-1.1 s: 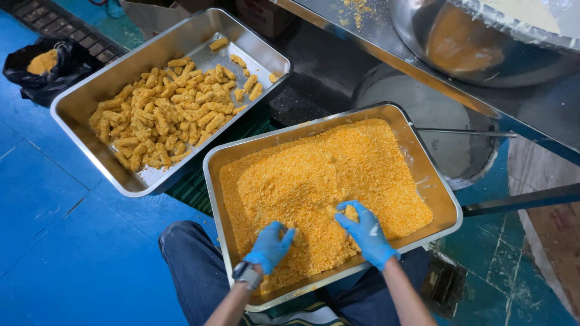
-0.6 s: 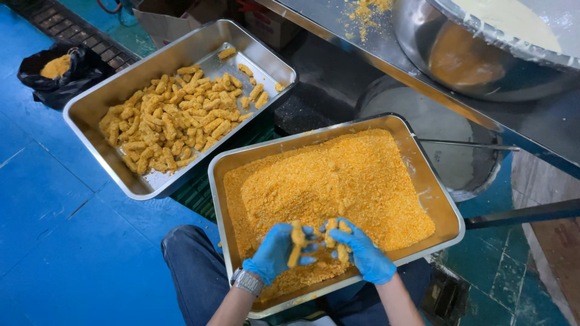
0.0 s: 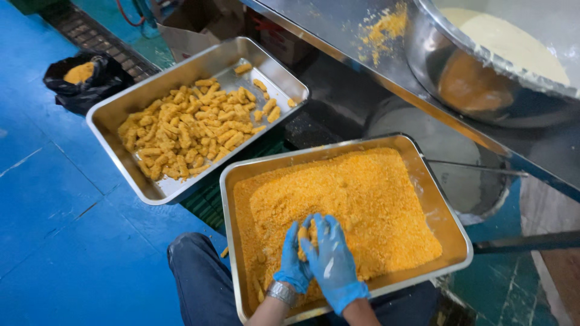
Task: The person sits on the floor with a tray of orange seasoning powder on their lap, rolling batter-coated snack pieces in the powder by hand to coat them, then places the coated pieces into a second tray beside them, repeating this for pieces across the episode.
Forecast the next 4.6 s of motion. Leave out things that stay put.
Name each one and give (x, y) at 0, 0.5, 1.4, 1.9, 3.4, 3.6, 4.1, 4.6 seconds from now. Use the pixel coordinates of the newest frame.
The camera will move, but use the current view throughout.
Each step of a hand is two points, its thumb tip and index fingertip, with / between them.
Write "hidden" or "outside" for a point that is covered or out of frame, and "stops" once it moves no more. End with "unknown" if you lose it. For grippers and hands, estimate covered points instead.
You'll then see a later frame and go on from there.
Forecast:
handful of crumb-coated snack sticks: (306, 237) (204, 143) hidden hidden hidden hidden hidden hidden
left hand: (295, 225)/(312, 217) (174, 133)/(202, 126) (293, 224)/(282, 208) (314, 233)/(303, 235) (256, 261)/(253, 254) (274, 255)/(266, 240) (281, 248)/(304, 232) (295, 236)/(286, 225)
right hand: (303, 240)/(319, 216) (341, 209)/(359, 188) (375, 243)/(386, 231) (345, 238)/(345, 239) (332, 252)/(346, 249) (328, 245)/(339, 242) (336, 232)/(331, 228) (342, 247)/(338, 243)

